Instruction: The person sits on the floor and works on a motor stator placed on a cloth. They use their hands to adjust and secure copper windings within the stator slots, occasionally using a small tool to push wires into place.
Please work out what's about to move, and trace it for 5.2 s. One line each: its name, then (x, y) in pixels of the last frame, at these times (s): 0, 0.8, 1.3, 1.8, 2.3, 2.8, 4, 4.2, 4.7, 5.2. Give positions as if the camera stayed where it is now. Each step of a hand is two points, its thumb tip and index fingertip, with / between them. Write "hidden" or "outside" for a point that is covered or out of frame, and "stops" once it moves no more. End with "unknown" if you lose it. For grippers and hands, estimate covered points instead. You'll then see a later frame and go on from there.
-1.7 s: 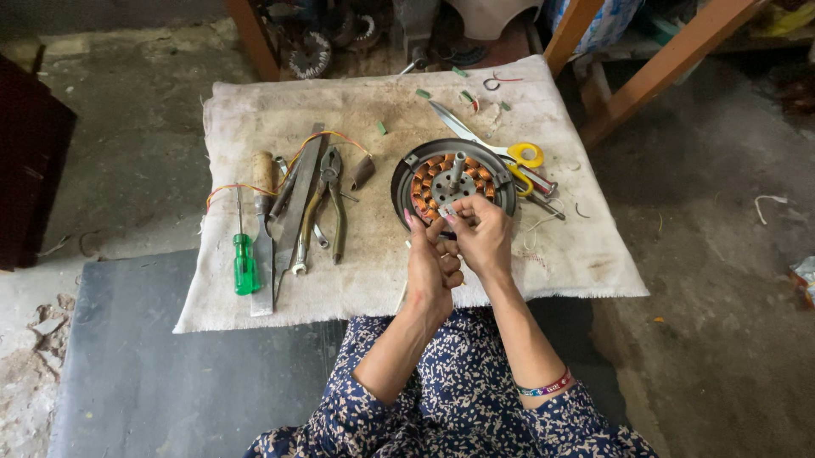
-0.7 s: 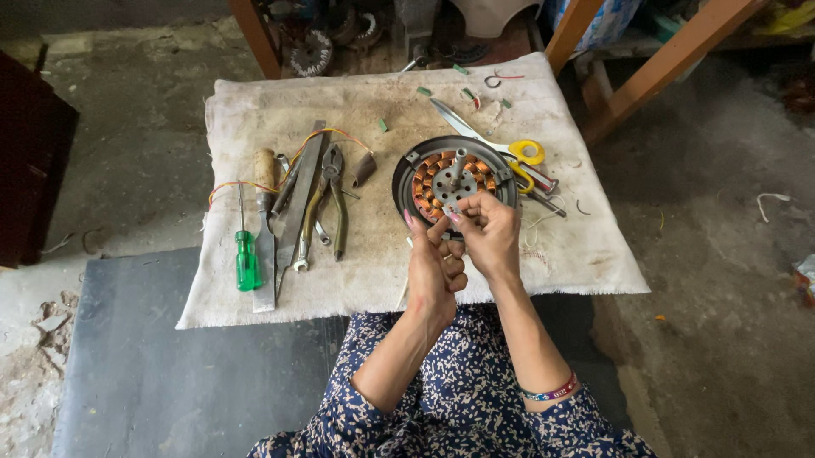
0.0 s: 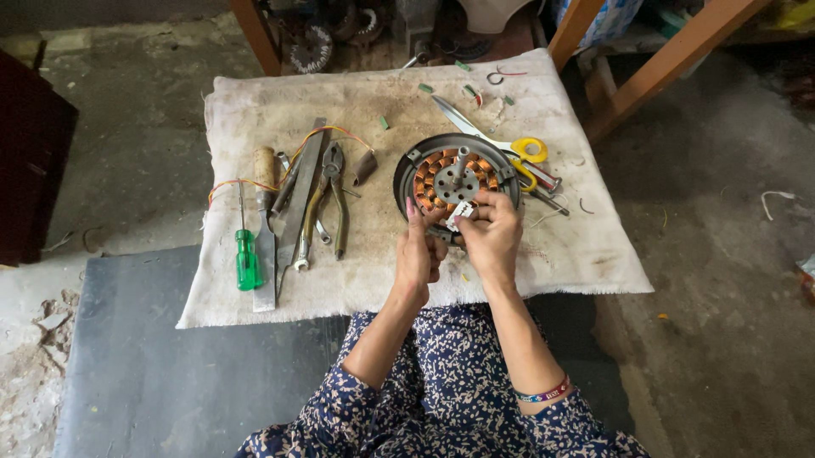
small razor blade: (461, 214) (457, 212) (456, 212) (477, 194) hidden hidden hidden hidden hidden hidden
left hand: (407, 206)/(445, 212) (411, 204)/(450, 211) (409, 203)/(449, 211) (396, 223)/(443, 222) (400, 217)/(457, 219) (405, 223)/(454, 225) (452, 237)/(441, 211) stops
right hand: (457, 216)/(475, 194) (457, 208)/(462, 204) (455, 210)/(460, 204) (475, 195)/(473, 182) (449, 206)/(438, 194) (454, 213)/(447, 203) (456, 225)/(451, 213) (455, 219)/(458, 215) (464, 209)/(473, 217) (472, 224)/(466, 211)

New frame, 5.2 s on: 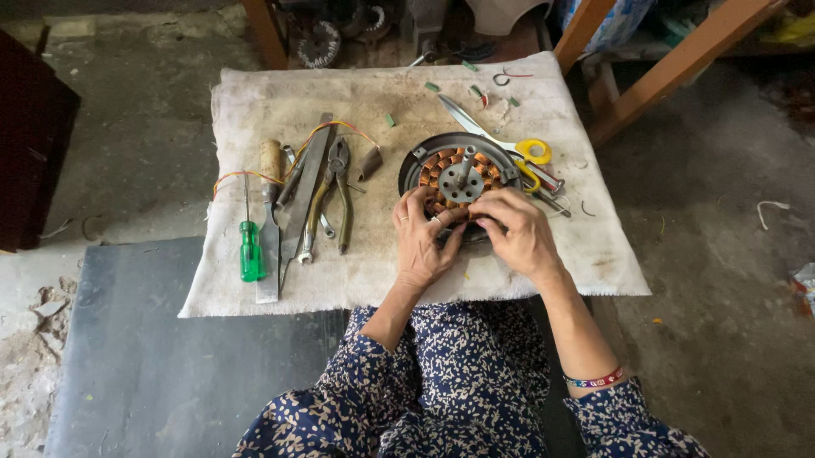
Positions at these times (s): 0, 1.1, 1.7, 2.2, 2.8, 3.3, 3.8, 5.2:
right hand: (480, 221)/(475, 208) (479, 220)/(475, 204) (477, 203)/(488, 211) (490, 204)/(498, 193) (483, 212)/(484, 209) (478, 206)/(490, 214) (492, 213)/(496, 195) (480, 209)/(491, 216)

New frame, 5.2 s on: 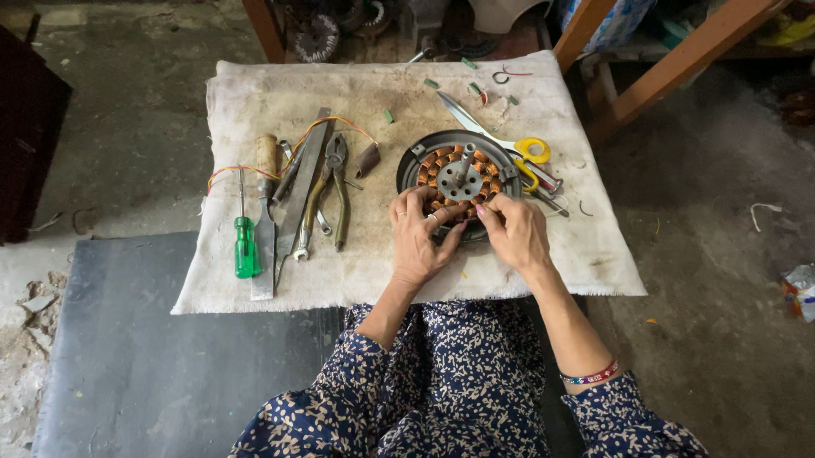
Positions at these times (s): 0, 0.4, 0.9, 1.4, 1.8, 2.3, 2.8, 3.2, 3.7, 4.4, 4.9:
left hand: (461, 229)/(462, 206) (462, 230)/(462, 207) (462, 229)/(461, 208) (463, 230)/(462, 208) (465, 229)/(465, 207) (472, 219)/(468, 205) (479, 215)/(479, 201) stops
right hand: (479, 207)/(489, 214) (486, 204)/(490, 214) (487, 224)/(489, 202) (483, 216)/(483, 210) (477, 213)/(486, 215) (482, 207)/(488, 211) (488, 203)/(492, 204) (502, 202)/(500, 190) (488, 222)/(501, 198) (490, 221)/(500, 198) (498, 221)/(508, 207)

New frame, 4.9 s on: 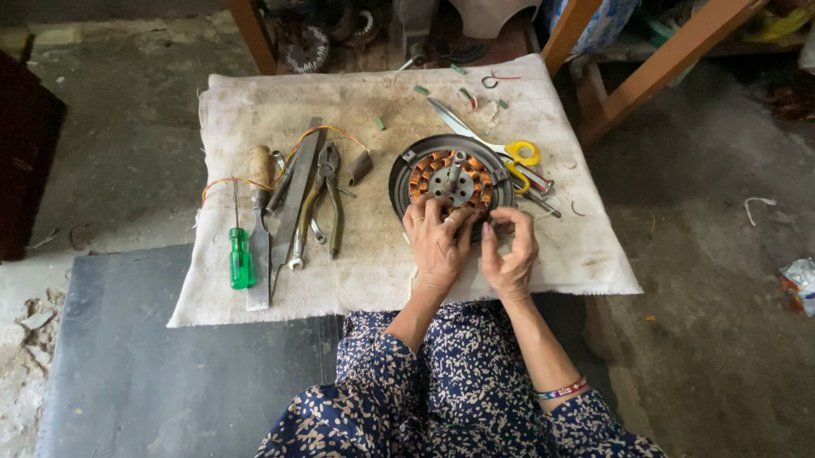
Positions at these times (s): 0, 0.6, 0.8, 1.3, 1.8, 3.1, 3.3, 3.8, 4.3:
right hand: (489, 226)/(498, 212) (482, 219)/(481, 207) (482, 218)/(480, 206) (480, 209)/(488, 214) (502, 208)/(494, 192) (480, 212)/(487, 211) (482, 209)/(487, 211) (499, 215)/(489, 195) (490, 218)/(482, 211)

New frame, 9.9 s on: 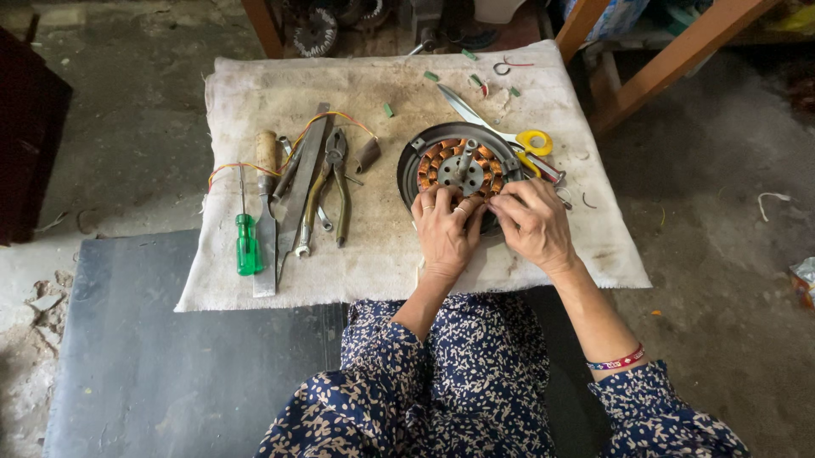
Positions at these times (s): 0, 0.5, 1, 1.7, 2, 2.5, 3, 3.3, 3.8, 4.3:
right hand: (494, 207)/(495, 199) (498, 200)/(496, 205) (498, 212)/(497, 198) (497, 203)/(503, 204) (497, 197)/(497, 204) (506, 210)/(505, 195) (500, 203)/(498, 198) (498, 201)/(503, 203) (505, 196)/(503, 213) (505, 206)/(504, 199)

